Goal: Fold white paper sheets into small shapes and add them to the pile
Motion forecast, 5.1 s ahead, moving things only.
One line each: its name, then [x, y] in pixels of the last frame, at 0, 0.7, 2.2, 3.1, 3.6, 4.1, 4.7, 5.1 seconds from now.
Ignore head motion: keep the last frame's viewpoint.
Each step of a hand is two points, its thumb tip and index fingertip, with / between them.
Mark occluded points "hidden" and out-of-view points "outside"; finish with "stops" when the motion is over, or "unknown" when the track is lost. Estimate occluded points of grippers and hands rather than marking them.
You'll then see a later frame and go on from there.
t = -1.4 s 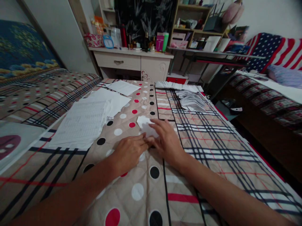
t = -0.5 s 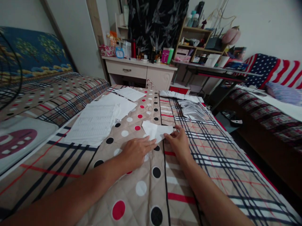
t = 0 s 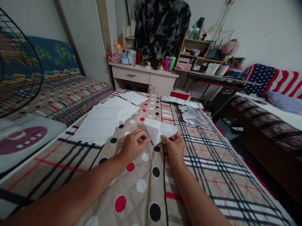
folded white paper: [159, 131] [152, 131] [149, 129] [147, 128] [151, 133] [154, 139] stops
left hand: [150, 139]/[148, 139] [153, 137]/[151, 142] [141, 125]/[138, 128] [131, 117]/[131, 125] [149, 135]/[145, 138] [148, 143]/[148, 125] [151, 140]/[152, 131] [151, 140]/[152, 131]
right hand: [162, 135]/[167, 131] [156, 136]/[160, 129] [149, 143]/[151, 149] [145, 144]/[147, 150] [154, 135]/[155, 136] [158, 142]/[162, 129] [160, 139]/[160, 131] [159, 140]/[160, 132]

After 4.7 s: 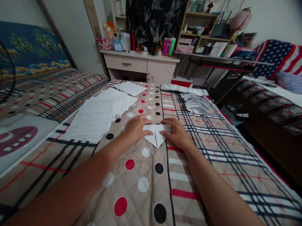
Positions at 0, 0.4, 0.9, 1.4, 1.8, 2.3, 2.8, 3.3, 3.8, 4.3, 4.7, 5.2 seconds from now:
left hand: [152, 133]/[153, 124] [152, 133]/[153, 123] [152, 133]/[151, 126] [152, 129]/[153, 128] [151, 129]/[153, 126] [149, 127]/[150, 128] [152, 135]/[152, 126] [149, 132]/[151, 134] [145, 136]/[150, 141] [154, 137]/[150, 133] [152, 138]/[148, 120] [152, 123]/[147, 120]
right hand: [161, 132]/[161, 123] [161, 132]/[161, 124] [163, 130]/[163, 128] [164, 127]/[161, 126] [164, 129]/[161, 126] [164, 128]/[161, 126] [158, 136]/[157, 126] [161, 134]/[158, 135] [167, 136]/[157, 137] [160, 136]/[160, 137] [161, 136]/[164, 118] [163, 127]/[166, 118]

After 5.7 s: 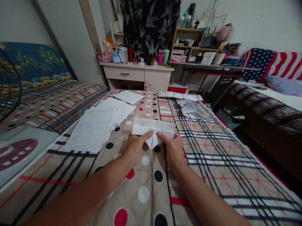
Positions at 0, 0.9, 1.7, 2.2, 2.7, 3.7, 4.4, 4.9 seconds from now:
left hand: [154, 131]/[150, 126] [146, 125]/[147, 126] [149, 128]/[144, 125] [142, 124]/[141, 126] [135, 130]/[144, 129] [145, 142]/[149, 142] [144, 134]/[142, 137] [144, 134]/[142, 137]
right hand: [158, 132]/[163, 128] [158, 131]/[161, 129] [159, 132]/[159, 134] [167, 129]/[165, 128] [168, 134]/[163, 133] [162, 141]/[158, 141] [163, 133]/[165, 137] [164, 134]/[167, 139]

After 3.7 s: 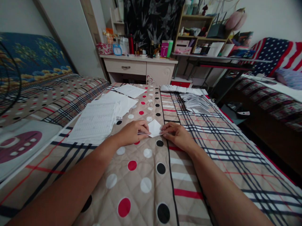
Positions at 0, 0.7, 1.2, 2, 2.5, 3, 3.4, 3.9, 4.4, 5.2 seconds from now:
folded white paper: [154, 129] [154, 128] [155, 129] [154, 128] [154, 128] [154, 128] [154, 128] [154, 128] [155, 127] [153, 118]
left hand: [147, 136]/[152, 136] [147, 128]/[144, 130] [146, 128]/[144, 131] [147, 127]/[142, 129] [144, 128]/[143, 129] [145, 129]/[142, 128] [145, 129]/[142, 128] [143, 131]/[140, 127] [147, 132]/[141, 128] [160, 124]/[156, 127]
right hand: [164, 135]/[160, 135] [166, 127]/[167, 131] [167, 128]/[170, 133] [166, 131]/[170, 134] [166, 131]/[170, 134] [166, 131]/[170, 134] [166, 131]/[171, 134] [166, 132]/[167, 129] [165, 132]/[166, 130] [158, 125]/[160, 129]

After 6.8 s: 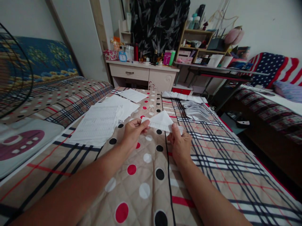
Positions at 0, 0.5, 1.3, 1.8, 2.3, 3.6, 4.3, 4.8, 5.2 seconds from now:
folded white paper: [162, 122] [154, 123] [161, 124] [151, 123] [152, 130] [153, 128] [149, 144] [148, 141] [162, 133]
left hand: [150, 121]/[147, 124] [162, 128]/[158, 134] [145, 118]/[147, 135] [140, 117]/[139, 132] [154, 124]/[151, 122] [152, 124]/[150, 129] [154, 125]/[154, 133] [151, 122]/[151, 130] [150, 129]/[157, 118]
right hand: [174, 125]/[174, 140] [167, 127]/[167, 144] [178, 124]/[175, 140] [157, 135]/[159, 124] [162, 132]/[161, 137] [162, 130]/[157, 140] [156, 134]/[156, 143] [152, 139]/[150, 141] [160, 134]/[159, 134]

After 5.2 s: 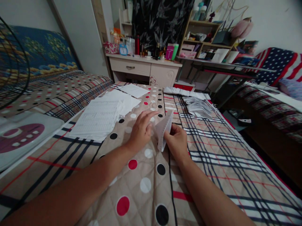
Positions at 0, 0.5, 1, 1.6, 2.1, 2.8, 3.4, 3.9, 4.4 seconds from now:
folded white paper: [164, 129] [165, 129] [164, 130] [164, 134] [159, 126] [158, 128] [161, 134] [160, 137] [158, 137]
left hand: [151, 124]/[159, 113] [159, 130]/[162, 129] [157, 133]/[157, 133] [155, 136]/[157, 137] [159, 134]/[157, 135] [161, 138]/[158, 125] [161, 134]/[161, 128] [157, 128]/[157, 129] [160, 128]/[158, 128]
right hand: [162, 130]/[161, 130] [167, 128]/[169, 134] [165, 130]/[167, 131] [166, 134]/[165, 132] [170, 123]/[165, 121] [163, 127]/[166, 133] [163, 127]/[162, 130] [162, 128]/[166, 137] [161, 131]/[162, 137]

